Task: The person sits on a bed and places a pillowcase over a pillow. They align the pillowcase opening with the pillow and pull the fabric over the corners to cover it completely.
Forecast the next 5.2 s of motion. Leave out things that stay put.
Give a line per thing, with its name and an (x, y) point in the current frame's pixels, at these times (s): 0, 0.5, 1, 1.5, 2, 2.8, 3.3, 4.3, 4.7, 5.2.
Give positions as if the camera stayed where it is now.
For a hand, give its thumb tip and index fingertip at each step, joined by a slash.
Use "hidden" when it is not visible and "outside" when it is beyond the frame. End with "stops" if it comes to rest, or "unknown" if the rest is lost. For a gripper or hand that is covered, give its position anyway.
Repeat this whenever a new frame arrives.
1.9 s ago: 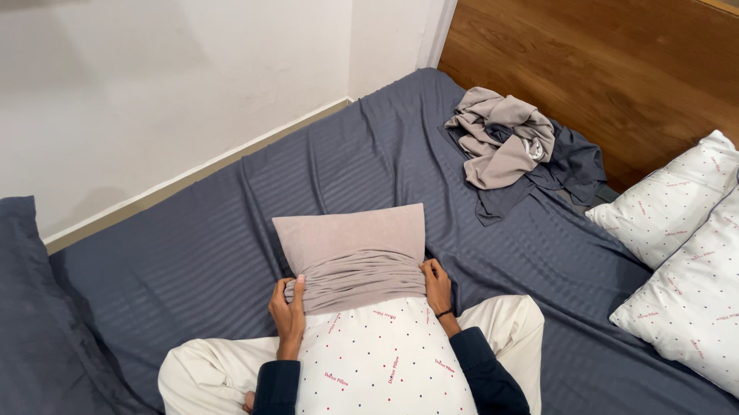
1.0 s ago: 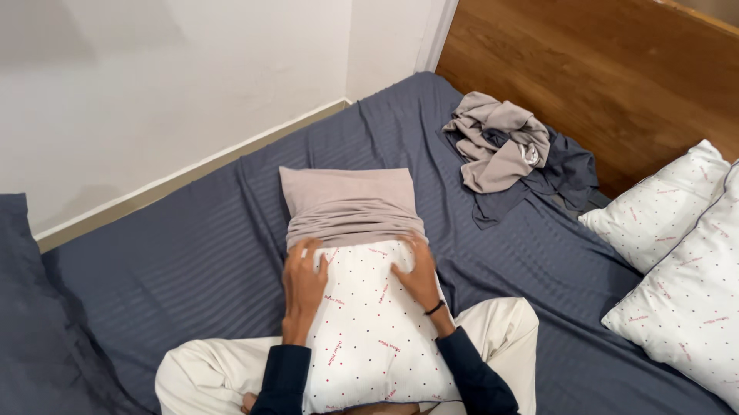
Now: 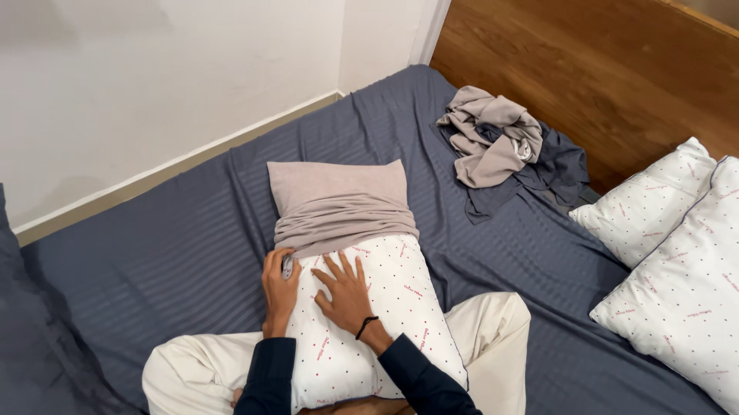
white dotted pillow: (369, 305) (367, 300) (367, 299) (369, 299) (370, 304) (359, 308) (359, 302) (356, 311) (369, 309) (356, 312)
left hand: (295, 259)/(291, 250) (296, 259)/(279, 243) (296, 253)/(282, 235) (293, 255)/(281, 250) (292, 269)/(288, 256) (385, 247)/(386, 236) (406, 233)/(410, 223) (420, 263)/(427, 252) (374, 263)/(372, 254) (309, 264)/(305, 255)
right hand: (318, 292)/(314, 269) (303, 300)/(294, 275) (300, 295)/(293, 268) (298, 299)/(300, 265) (304, 322)/(306, 283) (376, 293)/(376, 272) (425, 258)/(415, 251) (421, 270)/(414, 255) (427, 268)/(431, 248) (397, 282)/(391, 257)

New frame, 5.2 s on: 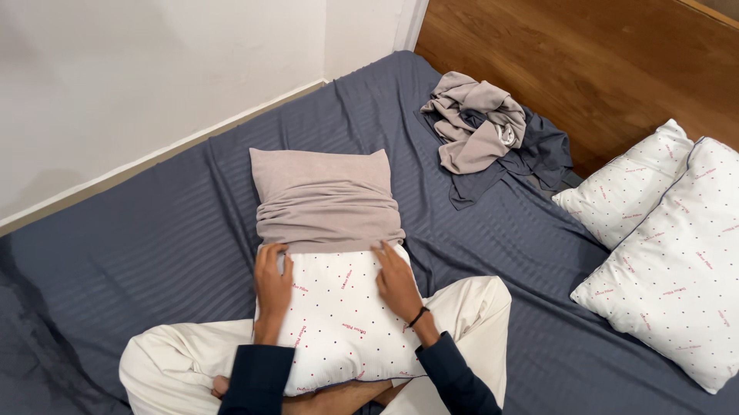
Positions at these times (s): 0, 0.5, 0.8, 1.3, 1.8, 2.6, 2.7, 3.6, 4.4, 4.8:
white dotted pillow: (338, 302) (348, 302) (353, 299) (353, 298) (355, 301) (347, 301) (346, 303) (342, 303) (338, 312) (346, 315)
left hand: (291, 256)/(287, 247) (267, 263)/(263, 260) (282, 259)/(270, 242) (285, 260)/(281, 260) (282, 271)/(273, 262) (301, 274)/(306, 259) (316, 271)/(321, 254) (399, 232)/(402, 228) (399, 266)/(404, 257) (358, 248)/(358, 241)
right hand: (379, 271)/(372, 247) (299, 296)/(291, 273) (299, 289)/(294, 270) (288, 286)/(288, 262) (292, 307)/(292, 280) (332, 309)/(323, 281) (350, 299)/(347, 270) (410, 260)/(399, 249) (404, 265)/(404, 246) (408, 267)/(397, 254)

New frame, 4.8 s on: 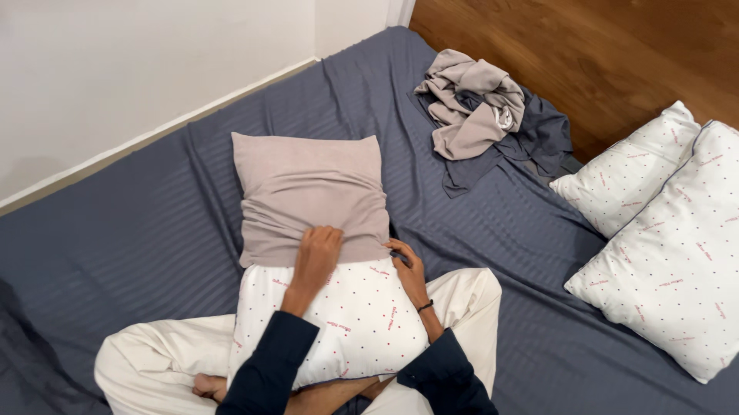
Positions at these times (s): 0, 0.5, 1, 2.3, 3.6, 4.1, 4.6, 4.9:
taupe pillowcase: (312, 199) (310, 198) (313, 200) (318, 211) (316, 208) (309, 159) stops
white dotted pillow: (329, 309) (323, 305) (329, 306) (333, 311) (330, 311) (332, 264) (328, 252) (333, 248)
left hand: (342, 240)/(341, 233) (314, 226)/(300, 208) (284, 227)/(277, 218) (263, 222)/(264, 246) (255, 275)/(256, 261) (267, 231)/(255, 215) (261, 222)/(259, 203) (266, 229)/(250, 190)
right hand: (395, 260)/(384, 246) (356, 224)/(358, 212) (366, 221)/(369, 207) (383, 218)/(385, 220) (389, 277)/(393, 238) (392, 217)/(391, 190) (337, 283)/(348, 235) (287, 255)/(281, 227)

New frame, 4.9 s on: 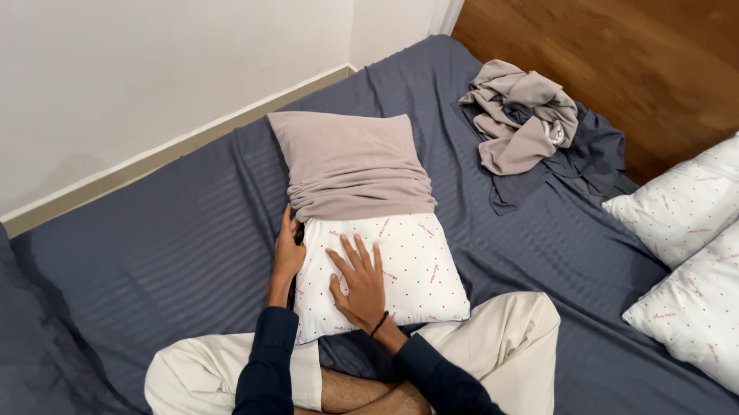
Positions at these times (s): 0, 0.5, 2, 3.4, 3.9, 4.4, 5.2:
taupe pillowcase: (354, 167) (353, 170) (352, 179) (359, 173) (356, 177) (352, 178) (361, 183)
white dotted pillow: (376, 269) (379, 271) (382, 279) (371, 273) (364, 279) (352, 281) (355, 289)
left hand: (302, 243)/(288, 201) (314, 236)/(297, 217) (304, 258)/(307, 253) (407, 222)/(409, 212) (426, 214)/(431, 207) (432, 241)/(433, 239) (432, 268)/(438, 259)
right hand: (333, 276)/(327, 247) (331, 280)/(331, 250) (306, 302)/(315, 266) (441, 253)/(442, 239) (443, 240)/(426, 238) (427, 251)/(416, 246) (436, 255)/(439, 239)

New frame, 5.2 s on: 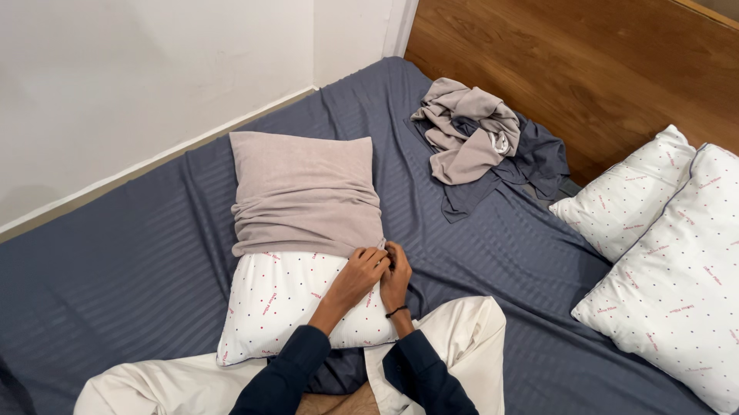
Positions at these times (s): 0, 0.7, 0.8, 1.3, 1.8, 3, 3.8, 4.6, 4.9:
white dotted pillow: (304, 296) (311, 298) (313, 296) (311, 295) (316, 294) (320, 301) stops
left hand: (377, 271)/(382, 262) (280, 268)/(280, 253) (251, 274)/(248, 258) (247, 264)/(245, 244) (265, 268)/(260, 260) (264, 274)/(255, 269) (233, 268)/(249, 266) (259, 272)/(257, 253) (248, 274)/(240, 272)
right hand: (385, 259)/(387, 243) (383, 259)/(383, 247) (384, 254)/(383, 245) (385, 257)/(386, 245) (387, 251)/(389, 241) (387, 263)/(387, 243) (385, 263)/(385, 244) (245, 342)/(241, 299) (242, 332)/(241, 295)

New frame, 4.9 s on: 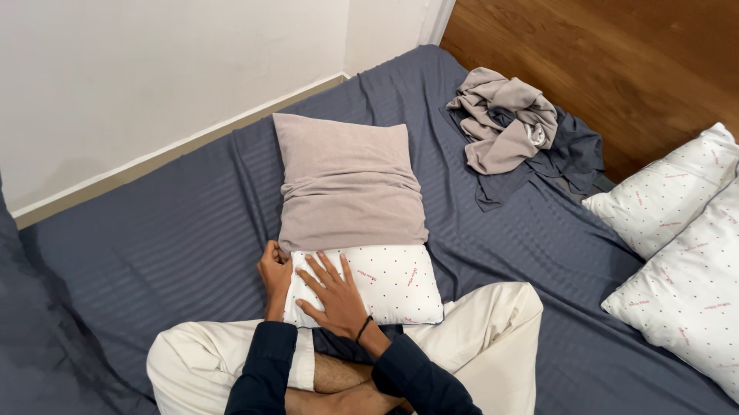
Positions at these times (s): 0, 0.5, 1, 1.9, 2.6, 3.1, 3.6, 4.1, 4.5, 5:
taupe pillowcase: (350, 186) (350, 190) (350, 190) (351, 188) (356, 188) (350, 172) stops
white dotted pillow: (363, 284) (364, 286) (363, 287) (358, 289) (360, 287) (360, 259) (359, 262) (357, 261) (358, 260) (353, 265)
left hand: (293, 251)/(285, 249) (291, 257)/(286, 252) (304, 266)/(303, 254) (369, 262)/(380, 243) (416, 292)/(421, 264) (396, 261)/(409, 243) (393, 273)/(409, 251) (392, 278)/(407, 253) (392, 273)/(407, 251) (389, 269)/(403, 249)
right hand: (298, 302)/(296, 268) (306, 302)/(306, 269) (304, 308)/(303, 269) (382, 293)/(377, 266) (429, 260)/(431, 245) (434, 238)/(427, 224) (419, 230)/(426, 208) (414, 220)/(417, 204) (415, 218)/(419, 204) (416, 226)/(420, 218)

